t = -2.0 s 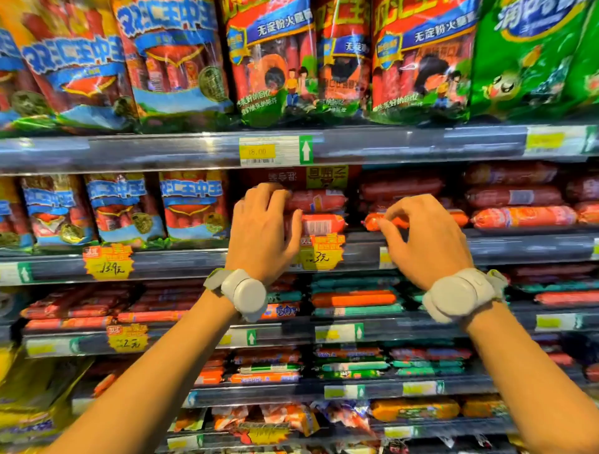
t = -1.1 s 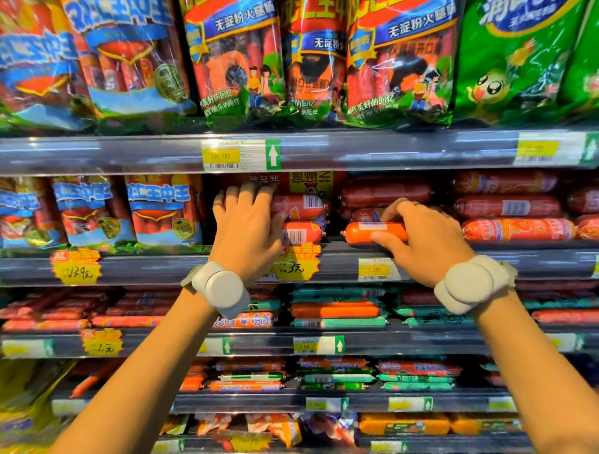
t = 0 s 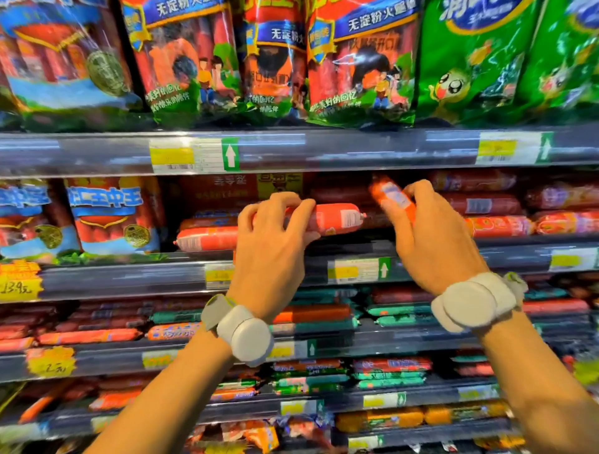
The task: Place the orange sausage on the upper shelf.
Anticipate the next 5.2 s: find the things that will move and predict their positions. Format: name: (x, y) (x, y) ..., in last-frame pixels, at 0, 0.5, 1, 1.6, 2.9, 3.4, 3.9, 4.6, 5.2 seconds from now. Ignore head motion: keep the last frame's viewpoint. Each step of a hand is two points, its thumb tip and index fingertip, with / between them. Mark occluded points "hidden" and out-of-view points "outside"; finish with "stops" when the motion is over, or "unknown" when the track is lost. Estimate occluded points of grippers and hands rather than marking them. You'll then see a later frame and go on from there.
thick orange sausage: (402, 208) (408, 222) (418, 221) (392, 221) (246, 220) (216, 236) (227, 235) stops
thick pink sausage: (312, 220) (366, 229) (356, 229) (376, 230) stops
thick pink sausage: (226, 240) (226, 240) (226, 240) (235, 239) (137, 236) (79, 259) (141, 245) (322, 212) (369, 203)
left hand: (309, 229)/(305, 201) (368, 232)/(361, 212) (350, 229)/(334, 214) (300, 239)/(280, 212) (132, 245)/(116, 219) (75, 270)/(55, 248) (139, 257)/(122, 231) (317, 225)/(290, 190) (355, 226)/(323, 192)
right hand: (386, 197)/(402, 202) (377, 229)/(403, 213) (390, 226)/(417, 217) (373, 223)/(386, 217) (225, 233)/(220, 203) (198, 242)/(192, 224) (206, 240)/(209, 206) (345, 220)/(340, 189) (393, 208)/(402, 181)

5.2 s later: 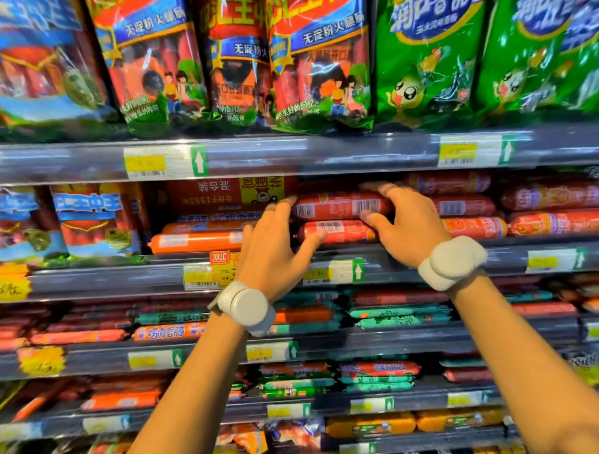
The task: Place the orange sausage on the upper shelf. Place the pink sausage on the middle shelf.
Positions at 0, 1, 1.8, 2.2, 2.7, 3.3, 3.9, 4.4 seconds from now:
slim pink-red sausage: (398, 298) (398, 298) (398, 298) (401, 295) (424, 319) (510, 326) (532, 329) (536, 321)
left hand: (324, 228)/(297, 195) (339, 231)/(320, 217) (390, 309)/(375, 290) (378, 304)/(379, 285) (410, 320)/(410, 305) (506, 308)/(497, 295) (493, 293)/(494, 283) (477, 295)/(480, 279)
right hand: (364, 210)/(374, 185) (402, 220)/(405, 208) (445, 324)/(446, 322) (447, 335)/(447, 329) (440, 333)/(441, 305) (541, 339)/(544, 320) (572, 346)/(576, 325) (583, 338)/(588, 320)

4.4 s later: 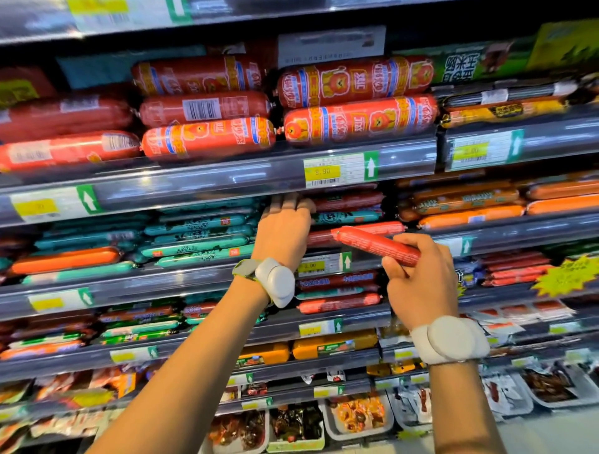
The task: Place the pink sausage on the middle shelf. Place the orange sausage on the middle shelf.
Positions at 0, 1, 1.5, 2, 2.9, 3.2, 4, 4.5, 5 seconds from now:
slim pink-red sausage: (378, 245) (333, 218) (357, 220) stops
slim teal-green sausage: (337, 217) (230, 224) (220, 233) (204, 230) (192, 232) stops
medium orange sausage: (66, 261) (66, 261) (66, 261) (66, 261) (66, 261) (59, 260) (30, 271) (34, 304) (46, 286)
left hand: (297, 222)/(306, 204) (179, 256)/(191, 230) (166, 257)/(178, 232) (149, 257)/(164, 229) (134, 250)/(133, 237) (65, 273)/(69, 250) (17, 283)/(25, 259) outside outside
right hand: (390, 258)/(397, 238) (339, 224)/(343, 211) (287, 215)/(289, 201) (238, 229)/(231, 221) (230, 226)/(232, 217) (182, 239)/(183, 231) (30, 285)/(31, 257) (36, 311)/(48, 296) (43, 296)/(57, 287)

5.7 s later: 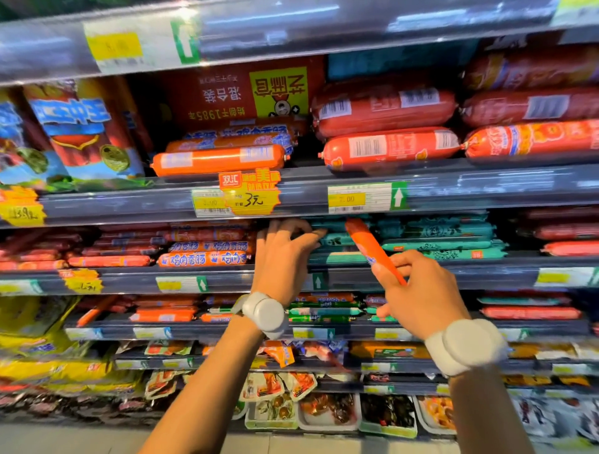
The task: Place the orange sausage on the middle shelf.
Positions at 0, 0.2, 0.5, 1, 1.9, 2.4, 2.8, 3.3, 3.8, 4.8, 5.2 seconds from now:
medium orange sausage: (376, 255) (380, 255) (376, 257) (326, 251) (210, 247) (215, 248) (205, 231) (193, 234) stops
slim teal-green sausage: (314, 240) (324, 238) (329, 245) (296, 251) stops
thin pink sausage with printed label: hidden hidden hidden hidden hidden (164, 239) (99, 251) (76, 273) (83, 258) (102, 247) (103, 247)
thin red sausage: (23, 241) (23, 241) (23, 241) (23, 241) (23, 241) (23, 241) (23, 241) (23, 241) (23, 241) (23, 241) (36, 235)
left hand: (308, 245)/(323, 234) (321, 242)/(333, 233) (314, 250)/(330, 237) (266, 251)/(268, 238) (161, 244)/(173, 230) (160, 239)/(170, 222) (83, 265)/(89, 248) (60, 288)/(68, 269) (67, 276)/(74, 251) (89, 246)/(98, 228) (26, 252)/(12, 242)
right hand: (376, 264)/(382, 265) (382, 265)/(387, 263) (379, 264)/(385, 261) (324, 259)/(332, 249) (204, 254)/(222, 235) (207, 257)/(222, 239) (199, 237)/(226, 238) (194, 240)/(210, 252) (162, 241)/(175, 232) (164, 258)/(161, 252) (164, 258)/(161, 252)

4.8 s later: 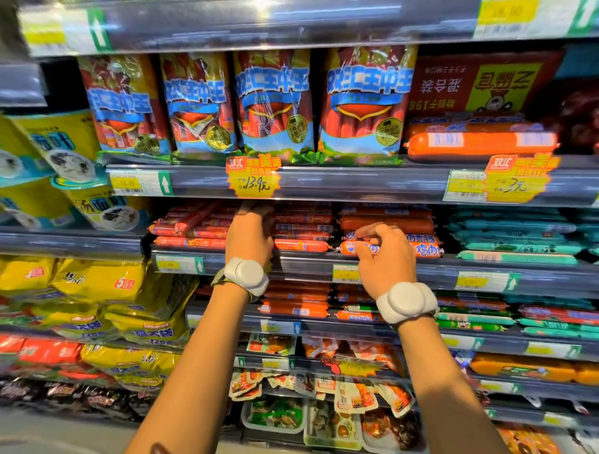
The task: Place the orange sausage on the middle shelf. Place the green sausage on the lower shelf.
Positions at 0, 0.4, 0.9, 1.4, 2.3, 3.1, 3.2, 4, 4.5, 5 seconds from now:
thin red sausage: (197, 217) (206, 212) (211, 215) (271, 224) (293, 226) stops
thin orange-red sausage: (228, 295) (228, 295) (228, 295) (228, 295) (228, 295) (228, 295) (230, 291) (276, 300) (299, 305) (304, 303)
left hand: (264, 228)/(270, 210) (207, 227)/(193, 216) (195, 246)/(190, 221) (239, 235)/(253, 216) (255, 247)/(265, 223) (228, 303)/(215, 304) (227, 301)/(215, 304) (249, 313)/(255, 296) (274, 309)/(279, 299) (287, 312)/(286, 301)
right hand: (359, 244)/(357, 237) (358, 244)/(357, 237) (359, 244)/(358, 238) (359, 244)/(357, 239) (356, 243)/(353, 240) (320, 314)/(314, 310) (323, 315)/(317, 311) (331, 315)/(327, 310) (341, 319)/(337, 314) (366, 312)/(380, 307)

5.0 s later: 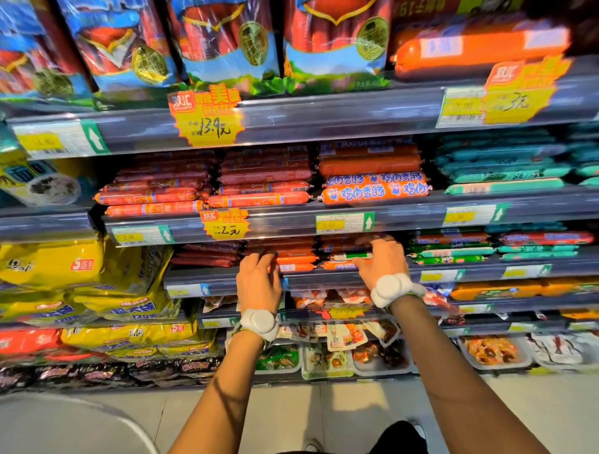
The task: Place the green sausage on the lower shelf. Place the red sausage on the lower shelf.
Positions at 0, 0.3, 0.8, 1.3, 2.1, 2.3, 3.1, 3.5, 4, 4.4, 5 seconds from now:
thin green and white sausage: (360, 256) (359, 255) (370, 252) (451, 259) (476, 260) (471, 257) (449, 253) (442, 243) (435, 246) (430, 249) (430, 249)
thin orange sausage with blue lettering: (449, 239) (449, 239) (449, 239) (449, 239) (446, 239) (428, 242) (369, 243) (373, 241) stops
left hand: (273, 270)/(270, 259) (282, 273)/(282, 258) (308, 264)/(304, 260) (421, 257)/(418, 249) (420, 255)/(430, 228) (401, 265)/(405, 237) (339, 272)/(345, 253) (337, 279)/(341, 254) (360, 284)/(354, 258) (414, 260)/(411, 245) (436, 260)/(431, 249)
right hand: (353, 260)/(367, 253) (356, 260)/(367, 258) (372, 256)/(370, 245) (452, 262)/(455, 257) (483, 265)/(491, 263) (479, 262)/(487, 259) (459, 255)/(462, 249) (460, 244)/(481, 254) (461, 240)/(477, 251) (468, 243)/(495, 255) (486, 258)/(482, 252)

